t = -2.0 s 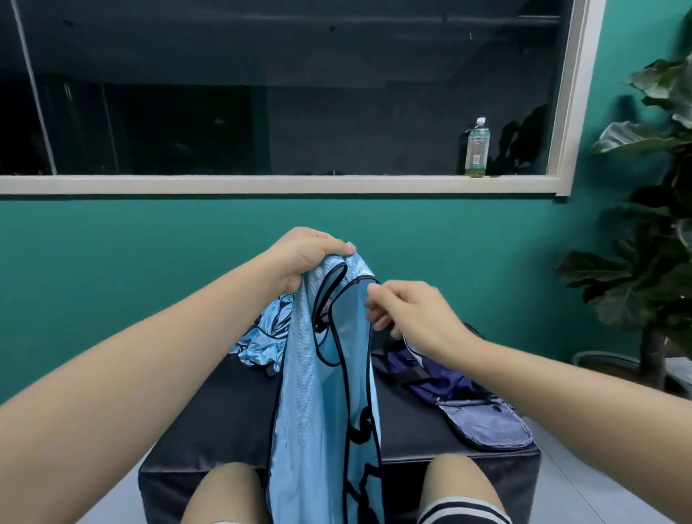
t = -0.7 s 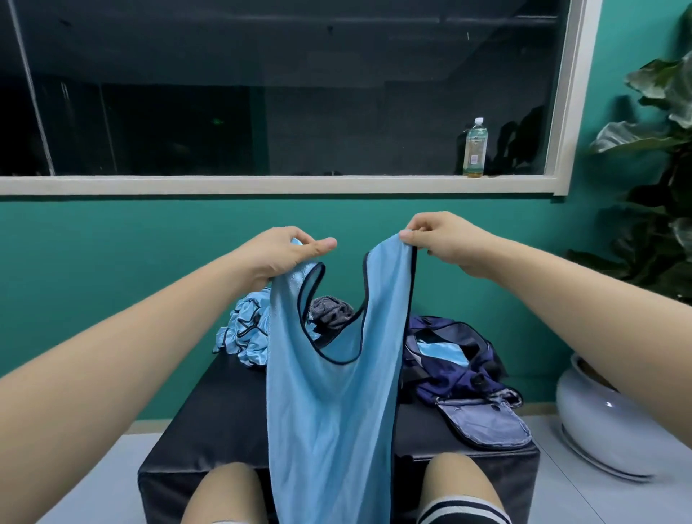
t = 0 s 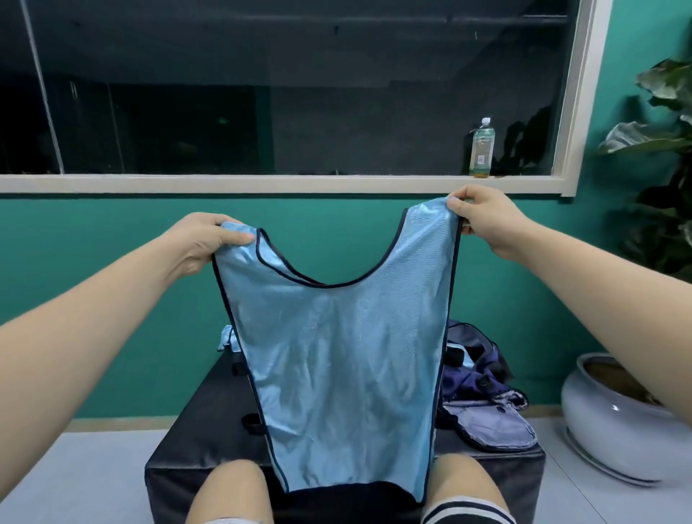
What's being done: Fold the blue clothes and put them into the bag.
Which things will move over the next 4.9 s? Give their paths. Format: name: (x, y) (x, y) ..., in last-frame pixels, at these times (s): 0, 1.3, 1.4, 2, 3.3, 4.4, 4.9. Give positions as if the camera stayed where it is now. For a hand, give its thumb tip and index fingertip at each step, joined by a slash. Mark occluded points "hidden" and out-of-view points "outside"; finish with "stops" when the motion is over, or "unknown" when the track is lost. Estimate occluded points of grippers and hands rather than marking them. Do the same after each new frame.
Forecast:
light blue sports bib: (346, 373) (337, 401) (333, 406) (333, 391) (329, 404) (323, 395) (325, 397)
left hand: (252, 244)/(248, 240) (263, 250)/(256, 261) (266, 259)/(259, 270) (282, 276)/(276, 283) (310, 374)/(311, 361) (244, 434)/(242, 425) (298, 410)/(298, 386)
right hand: (449, 200)/(446, 205) (403, 241)/(402, 248) (396, 253)/(394, 259) (381, 273)/(379, 276) (350, 368)/(353, 356) (340, 390)/(346, 379) (353, 386)/(360, 373)

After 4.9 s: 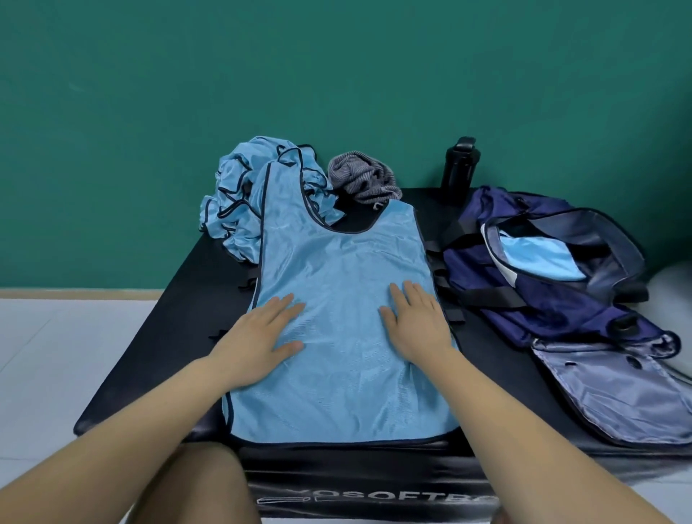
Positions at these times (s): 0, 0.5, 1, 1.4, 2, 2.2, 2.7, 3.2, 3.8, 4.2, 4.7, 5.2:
light blue sports bib: (343, 319) (349, 317) (348, 297) (346, 292) (344, 292) (342, 316) (343, 366) (343, 364) (346, 358) stops
left hand: (301, 343)/(301, 303) (296, 246)/(296, 239) (289, 178)/(292, 172) (287, 176)/(284, 171) (275, 177)/(274, 176) (265, 197)/(264, 196) (243, 341)/(238, 339) (230, 421)/(223, 420) (263, 342)/(275, 329) (257, 327)/(263, 306) (259, 293)/(253, 271) (253, 288)/(250, 284)
right hand: (386, 304)/(398, 282) (393, 240)/(398, 234) (396, 208)/(403, 198) (402, 211)/(399, 204) (414, 194)/(415, 195) (427, 209)/(427, 208) (451, 350)/(446, 346) (458, 413)/(448, 404) (432, 338)/(418, 330) (436, 312)/(431, 308) (418, 295)/(408, 272) (415, 291)/(425, 288)

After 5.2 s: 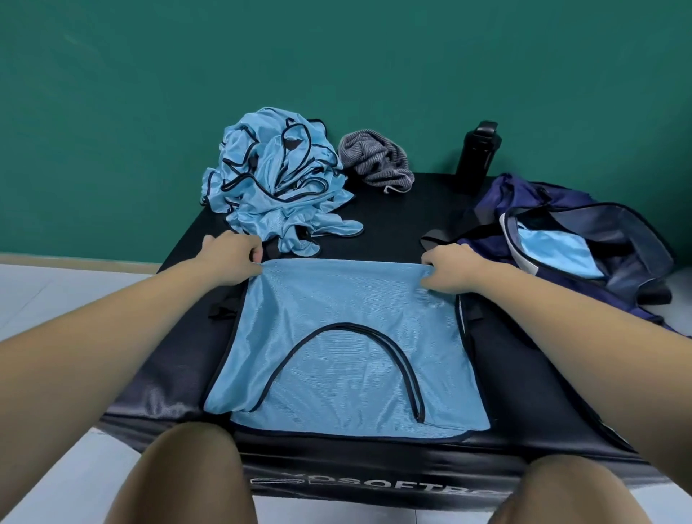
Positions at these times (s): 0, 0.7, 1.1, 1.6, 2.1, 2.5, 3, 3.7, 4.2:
light blue sports bib: (346, 344) (370, 317) (396, 327) (400, 325) (399, 329) (384, 332) (377, 334) (377, 352) (374, 325)
left hand: (256, 267)/(253, 262) (333, 194)/(337, 194) (405, 225)/(410, 201) (419, 364)/(406, 353) (390, 441)/(384, 422) (335, 435)/(335, 430) (312, 412)/(324, 401) (319, 317)/(321, 309) (327, 265)/(324, 262)
right hand: (426, 280)/(436, 278) (476, 318)/(483, 319) (480, 348)/(473, 347) (492, 369)/(501, 354) (498, 403)/(509, 343) (466, 456)/(454, 406) (498, 429)/(476, 410) (468, 321)/(465, 295) (439, 275)/(455, 249)

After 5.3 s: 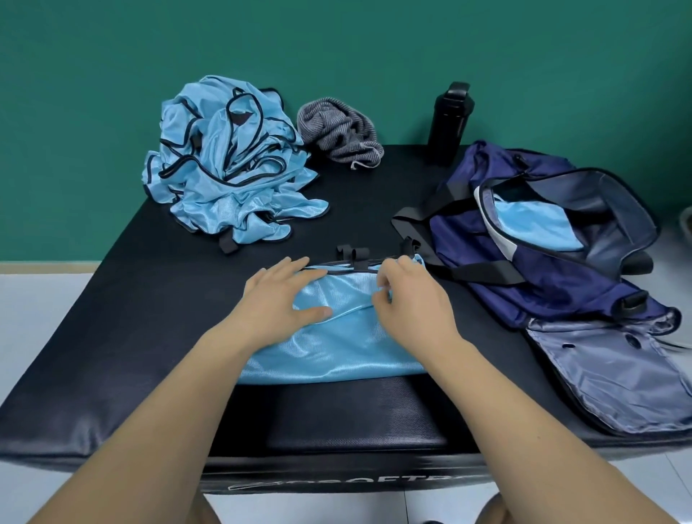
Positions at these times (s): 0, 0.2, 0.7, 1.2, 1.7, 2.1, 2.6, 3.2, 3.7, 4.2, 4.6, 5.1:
light blue sports bib: (344, 324) (342, 325) (339, 322) (336, 321) (336, 332) (346, 310) (352, 309) (351, 300) (353, 299) (352, 296) (354, 286) (352, 324)
left hand: (330, 307)/(324, 266) (314, 288)/(314, 263) (303, 284)/(309, 272) (293, 277)/(298, 258) (275, 297)/(271, 293) (287, 337)/(261, 337) (313, 357)/(301, 337) (333, 383)/(341, 365) (340, 378)/(336, 368) (350, 379)/(341, 356) (312, 332)/(311, 324) (305, 307)/(277, 314)
right hand: (388, 291)/(387, 286) (391, 295)/(385, 283) (395, 288)/(395, 290) (396, 337)/(408, 323) (421, 297)/(429, 303) (387, 223)/(378, 224) (362, 281)/(355, 268) (361, 359)/(356, 348) (342, 391)/(352, 357) (371, 358)/(371, 349) (393, 315)/(394, 317) (387, 294)/(392, 285)

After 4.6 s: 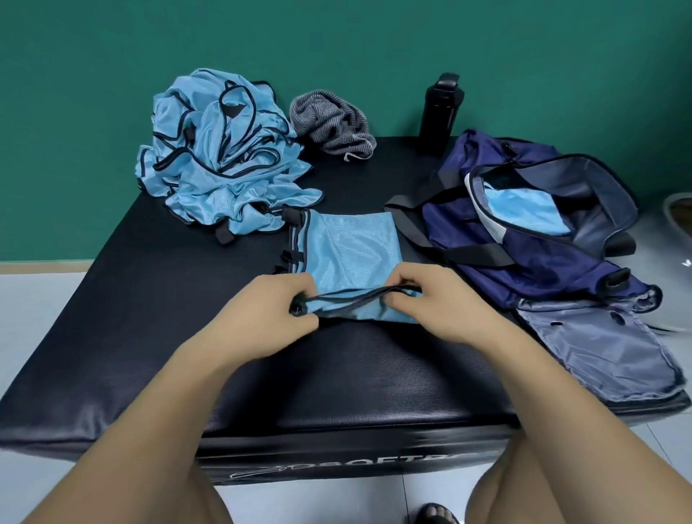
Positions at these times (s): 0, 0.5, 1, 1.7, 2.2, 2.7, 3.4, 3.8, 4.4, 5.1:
light blue sports bib: (350, 270) (349, 307) (349, 306) (351, 307) (343, 299) (337, 291) (340, 283) (341, 276) (347, 286) (350, 295)
left hand: (311, 316)/(309, 307) (303, 291)/(276, 299) (317, 307)/(286, 304) (335, 296)/(319, 275) (380, 343)/(379, 324) (293, 305)/(309, 304) (341, 340)/(337, 327) (336, 315)/(332, 313) (320, 287)/(305, 292) (314, 265)/(295, 277)
right hand: (388, 298)/(390, 299) (382, 278)/(387, 269) (398, 276)/(398, 268) (382, 276)/(385, 253) (375, 276)/(376, 259) (377, 315)/(384, 282) (347, 351)/(350, 311) (374, 321)/(366, 309) (377, 264)/(388, 273) (381, 267)/(402, 274)

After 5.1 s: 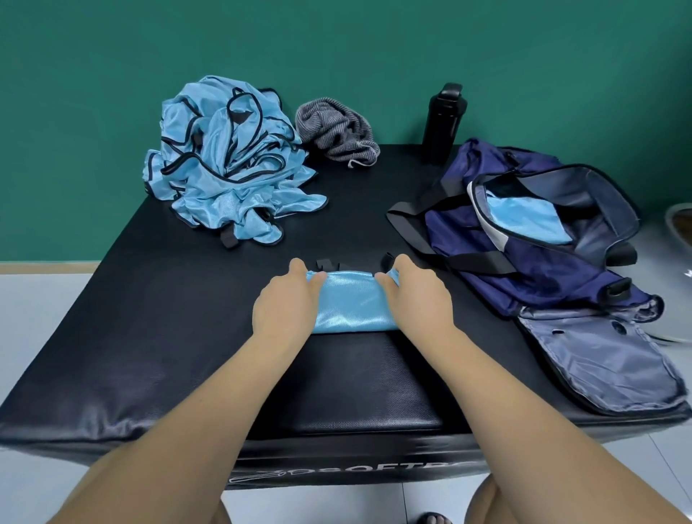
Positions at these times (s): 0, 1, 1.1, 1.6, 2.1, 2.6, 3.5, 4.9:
light blue sports bib: (353, 300) (394, 308) (412, 306) (594, 197) (573, 215) (551, 242) (545, 220) (554, 225)
navy purple duffel bag: (534, 241) (534, 241) (534, 241) (534, 241) (552, 242) (560, 235) (547, 237) (550, 235)
left hand: (318, 270)/(299, 281) (374, 254)/(358, 263) (402, 244)/(383, 253) (520, 156)/(512, 155) (511, 240)/(515, 244) (515, 238)/(513, 240) (551, 255)/(579, 254) (307, 246)/(313, 230)
right hand: (383, 273)/(404, 280) (372, 283)/(373, 220) (405, 278)/(392, 214) (580, 173)/(572, 154) (551, 203)/(544, 185) (516, 247)/(505, 229) (620, 197)/(648, 200) (393, 255)/(401, 243)

